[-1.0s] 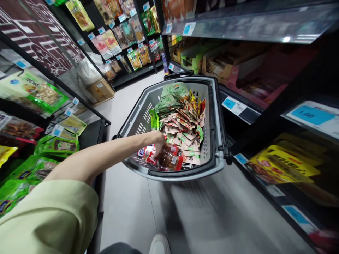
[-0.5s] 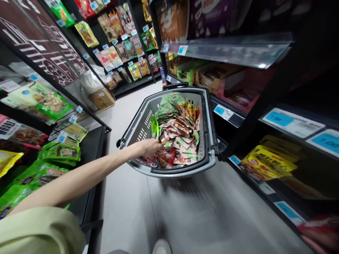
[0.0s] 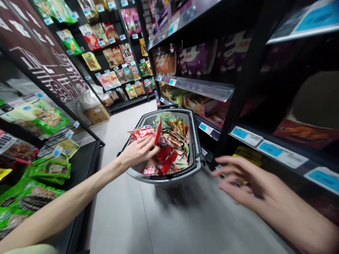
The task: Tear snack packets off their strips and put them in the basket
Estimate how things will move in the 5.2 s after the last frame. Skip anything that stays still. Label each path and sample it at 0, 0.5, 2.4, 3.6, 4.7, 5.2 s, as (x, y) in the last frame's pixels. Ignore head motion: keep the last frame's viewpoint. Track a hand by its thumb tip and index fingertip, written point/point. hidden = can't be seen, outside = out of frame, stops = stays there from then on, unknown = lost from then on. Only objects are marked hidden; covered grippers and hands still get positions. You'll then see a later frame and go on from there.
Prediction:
bunch of red snack packets: (156, 145) (181, 150) (275, 224) (241, 214) (244, 208) (251, 209)
left hand: (152, 148)/(157, 148) (170, 155)/(175, 154) (243, 195)/(241, 169) (216, 190)/(216, 189) (239, 224)/(243, 216) (227, 206)/(220, 185)
right hand: (222, 186)/(218, 163) (198, 154)/(186, 140) (290, 220)/(257, 212) (274, 231)/(278, 231) (262, 223)/(258, 216) (291, 236)/(294, 234)

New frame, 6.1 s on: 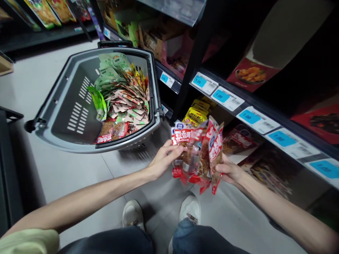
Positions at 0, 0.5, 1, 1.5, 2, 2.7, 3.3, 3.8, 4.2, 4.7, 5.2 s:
bunch of red snack packets: (198, 154) (191, 150) (185, 150) (187, 147) (190, 151) (190, 154) (187, 150) stops
left hand: (182, 148)/(190, 151) (183, 152)/(174, 133) (174, 143)/(179, 146) (174, 145)/(172, 145) (179, 149)/(177, 149) (180, 157)/(186, 147) (176, 141)/(182, 144) (184, 150)/(181, 141) (179, 146)/(178, 141) stops
right hand: (213, 168)/(202, 149) (207, 156)/(204, 149) (196, 150)/(193, 144) (203, 149)/(199, 145) (206, 151)/(199, 146) (197, 159)/(195, 152) (197, 153)/(193, 146) (198, 147)/(195, 140) (196, 151)/(194, 144) (199, 149)/(197, 141) (198, 149)/(196, 142)

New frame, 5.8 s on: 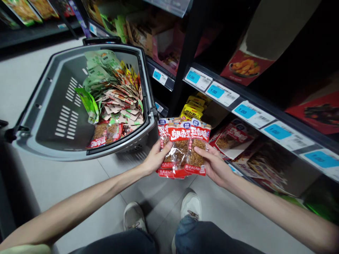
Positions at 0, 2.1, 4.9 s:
bunch of red snack packets: (183, 148) (179, 152) (239, 141)
left hand: (172, 142)/(174, 138) (179, 149)/(175, 136) (120, 164)/(133, 130)
right hand: (196, 147)/(194, 140) (185, 154)/(180, 151) (268, 147)/(262, 151)

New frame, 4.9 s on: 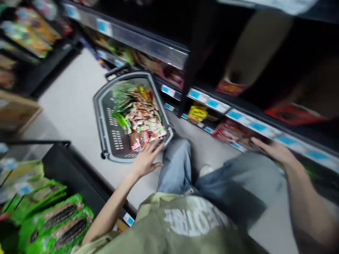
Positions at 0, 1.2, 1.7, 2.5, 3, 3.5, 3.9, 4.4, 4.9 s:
left hand: (164, 162)/(164, 143) (152, 155)/(158, 143) (150, 156)/(158, 143) (151, 155)/(158, 144) (151, 155)/(159, 144) (150, 155)/(158, 143) (150, 155)/(158, 143) (156, 160)/(159, 147) (211, 219)/(206, 219)
right hand: (250, 136)/(249, 136) (225, 199)/(223, 194) (228, 204)/(217, 189) (234, 209)/(218, 190) unknown

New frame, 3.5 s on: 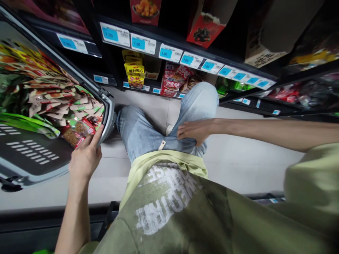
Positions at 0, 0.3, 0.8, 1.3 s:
left hand: (100, 145)/(100, 126) (99, 146)/(99, 126) (107, 146)/(102, 128) (183, 162)/(181, 165)
right hand: (188, 125)/(191, 129) (194, 144)/(184, 139) (195, 147)/(178, 139) (191, 173)/(185, 174)

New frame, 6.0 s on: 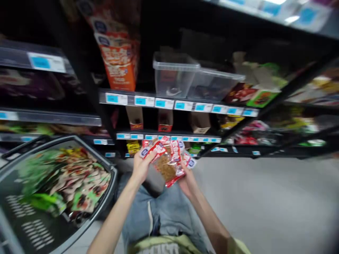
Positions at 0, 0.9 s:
bunch of red snack packets: (167, 159) (160, 156)
left hand: (153, 153)/(151, 148) (142, 151)/(142, 149)
right hand: (181, 160)/(178, 156) (173, 160)/(176, 158)

